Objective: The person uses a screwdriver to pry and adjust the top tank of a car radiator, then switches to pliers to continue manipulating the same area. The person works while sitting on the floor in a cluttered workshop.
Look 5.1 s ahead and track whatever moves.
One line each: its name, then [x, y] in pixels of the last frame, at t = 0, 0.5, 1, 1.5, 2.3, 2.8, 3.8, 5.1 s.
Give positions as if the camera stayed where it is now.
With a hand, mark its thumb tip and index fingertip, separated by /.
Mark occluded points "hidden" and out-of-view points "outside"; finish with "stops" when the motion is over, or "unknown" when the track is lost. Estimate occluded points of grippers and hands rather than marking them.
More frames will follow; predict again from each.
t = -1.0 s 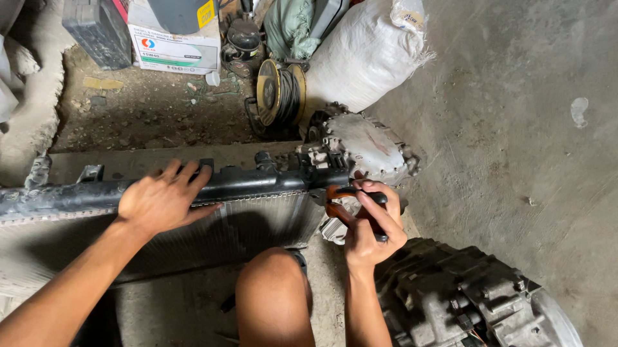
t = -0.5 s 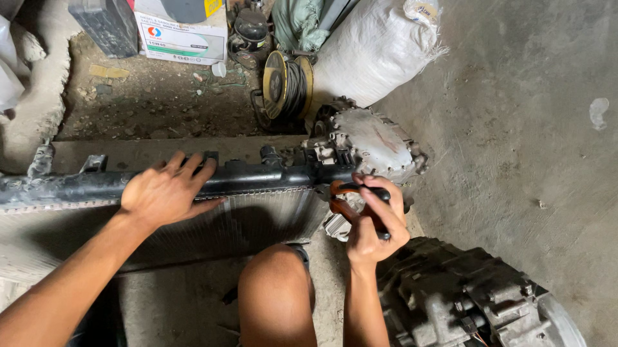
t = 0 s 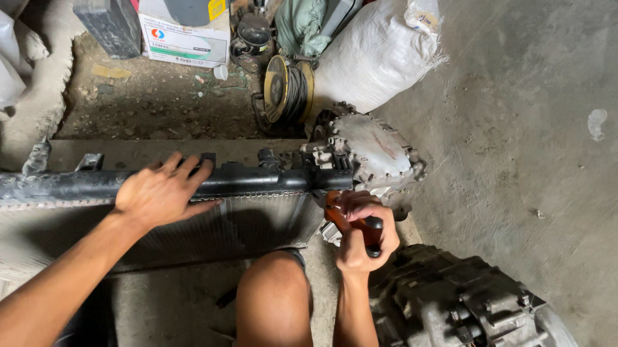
orange and black pliers: [345, 216] [334, 230] [404, 202] [402, 205] [346, 203] [336, 210] [334, 204] [343, 208]
right hand: [358, 228]/[357, 209] [347, 257]/[348, 255] [450, 202]/[469, 201] [441, 212]/[451, 210] [367, 220]/[376, 209] [349, 231]/[380, 210] [348, 222]/[371, 212] [363, 222]/[367, 216]

